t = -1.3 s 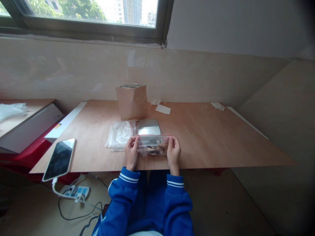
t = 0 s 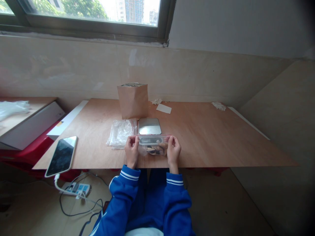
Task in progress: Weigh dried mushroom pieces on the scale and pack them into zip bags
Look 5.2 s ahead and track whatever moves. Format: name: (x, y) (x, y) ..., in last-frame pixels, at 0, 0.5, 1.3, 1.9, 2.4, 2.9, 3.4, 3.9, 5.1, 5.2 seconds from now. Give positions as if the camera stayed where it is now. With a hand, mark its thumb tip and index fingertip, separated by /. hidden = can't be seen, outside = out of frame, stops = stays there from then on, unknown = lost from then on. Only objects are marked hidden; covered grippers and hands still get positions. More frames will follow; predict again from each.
left hand: (138, 137)/(138, 138) (140, 138)/(141, 138) (145, 139)/(144, 139) (144, 139)/(143, 138) (146, 140)/(145, 139) (145, 141)/(145, 140) (148, 142)/(148, 142) (149, 143)/(149, 142) (149, 144)/(149, 146) (150, 144)/(150, 146)
right hand: (171, 137)/(167, 138) (168, 137)/(165, 137) (165, 137)/(164, 138) (165, 138)/(164, 138) (162, 139)/(160, 140) (162, 140)/(161, 139) (158, 142)/(158, 141) (154, 143)/(153, 143) (156, 142)/(152, 146) (158, 142)/(152, 146)

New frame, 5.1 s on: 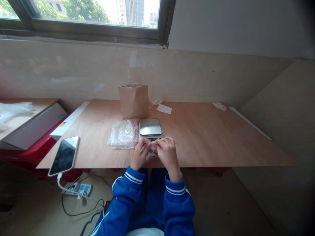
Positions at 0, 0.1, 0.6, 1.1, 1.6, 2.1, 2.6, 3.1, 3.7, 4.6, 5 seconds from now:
clear zip bag filled with mushroom pieces: (153, 149) (153, 150) (152, 149) (151, 148) (149, 146) (146, 146) (181, 135) (180, 130) (178, 122) stops
brown kraft paper pouch: (134, 102) (134, 102) (134, 102) (134, 102) (134, 102) (134, 102) (134, 102) (136, 101) (141, 115) (139, 116) (138, 117)
left hand: (150, 144)/(150, 145) (150, 144)/(150, 146) (146, 142)/(147, 144) (143, 138)/(144, 143) (135, 136)/(139, 142) (127, 134)/(134, 142) (125, 129)/(133, 131) (129, 92)/(128, 83) (132, 115)/(131, 110) (134, 126)/(135, 126) (133, 124)/(134, 124)
right hand: (156, 141)/(152, 146) (158, 142)/(152, 146) (153, 141)/(149, 145) (157, 140)/(154, 144) (159, 139)/(156, 143) (163, 137)/(159, 142) (192, 122)/(191, 127) (173, 133)/(173, 127) (139, 128)/(133, 123) (139, 128)/(135, 123) (143, 130)/(139, 127)

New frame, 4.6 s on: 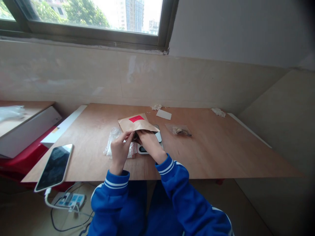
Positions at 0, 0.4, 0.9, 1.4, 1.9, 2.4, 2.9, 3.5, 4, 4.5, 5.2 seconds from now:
dark dried mushroom pieces: hidden (142, 140) (158, 133) (155, 133) (156, 133) (156, 133) (156, 133) (156, 133) (156, 133) (153, 130) (151, 128)
handful of dried mushroom slices: hidden hidden hidden hidden hidden hidden hidden (140, 134) (158, 135) (144, 135) (146, 135)
left hand: (133, 134)/(134, 134) (132, 133)/(133, 132) (131, 127)/(131, 128) (130, 127)/(130, 128) (130, 127)/(131, 128) (132, 129)/(133, 129) (133, 130)/(134, 130) (133, 129)/(134, 129) (130, 119)/(130, 119) (129, 116)/(129, 117) (128, 116)/(128, 117)
right hand: (138, 136)/(134, 130) (143, 138)/(138, 134) (157, 135)/(157, 129) (154, 133)/(154, 127) (174, 130)/(172, 127) (134, 136)/(135, 130) (135, 142)/(137, 133) (135, 140)/(138, 132) (152, 134)/(153, 130) (143, 136)/(144, 133) (152, 125)/(149, 125)

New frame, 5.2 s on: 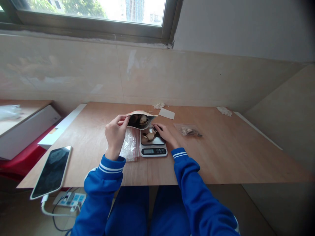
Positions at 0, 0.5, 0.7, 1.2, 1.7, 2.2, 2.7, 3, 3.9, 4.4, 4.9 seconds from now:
pale dried mushroom pieces: hidden hidden hidden hidden hidden hidden hidden (152, 135) (158, 137) (163, 136) (160, 138)
left hand: (129, 117)/(129, 117) (131, 119)/(131, 119) (131, 120)/(131, 119) (135, 126)/(135, 126) (135, 127)/(135, 128) (138, 129)/(138, 129) (136, 128)/(137, 128) (135, 127)/(136, 128) (133, 127)/(134, 127) stops
right hand: (155, 125)/(151, 125) (168, 120)/(162, 120) (165, 121)/(158, 124) (141, 130)/(135, 125) (142, 131)/(139, 125) (145, 135)/(139, 129) (146, 135)/(142, 131) (153, 139)/(151, 130) (160, 139)/(161, 135) (162, 139)/(162, 135) (168, 129)/(161, 127)

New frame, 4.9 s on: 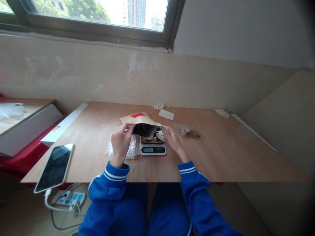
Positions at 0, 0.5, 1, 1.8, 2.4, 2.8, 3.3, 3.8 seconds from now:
brown kraft paper pouch: (141, 123) (142, 122) (134, 106) stops
clear zip bag with red seal: hidden hidden (127, 140) (127, 140) (126, 140) (129, 138) (138, 142) (134, 134)
left hand: (134, 126)/(134, 127) (133, 119)/(133, 120) (116, 97)/(116, 96) (138, 146)/(134, 144) (136, 143)/(134, 146) (132, 143)/(131, 149) (126, 143)/(126, 150) (127, 135)/(130, 140)
right hand: (167, 129)/(161, 127) (162, 125)/(154, 128) (176, 136)/(168, 135) (184, 141)/(173, 141) (167, 148)/(157, 151) (152, 152)/(147, 155) (154, 138)/(153, 146) (160, 140)/(161, 134)

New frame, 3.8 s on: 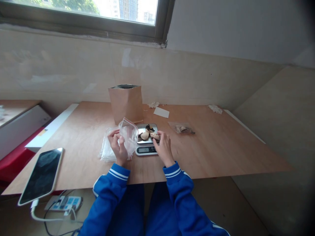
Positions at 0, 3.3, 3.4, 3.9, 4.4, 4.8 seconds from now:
dark dried mushroom pieces: (150, 128) (149, 131) (150, 131) (138, 127) (134, 128) (132, 130)
handful of dried mushroom slices: (144, 136) hidden (130, 137) (130, 137) (129, 136) (127, 135)
right hand: (155, 139)/(156, 133) (149, 132)/(147, 128) (149, 131)/(146, 128) (132, 126)/(132, 122) (131, 130)/(135, 126) (131, 130)/(129, 128)

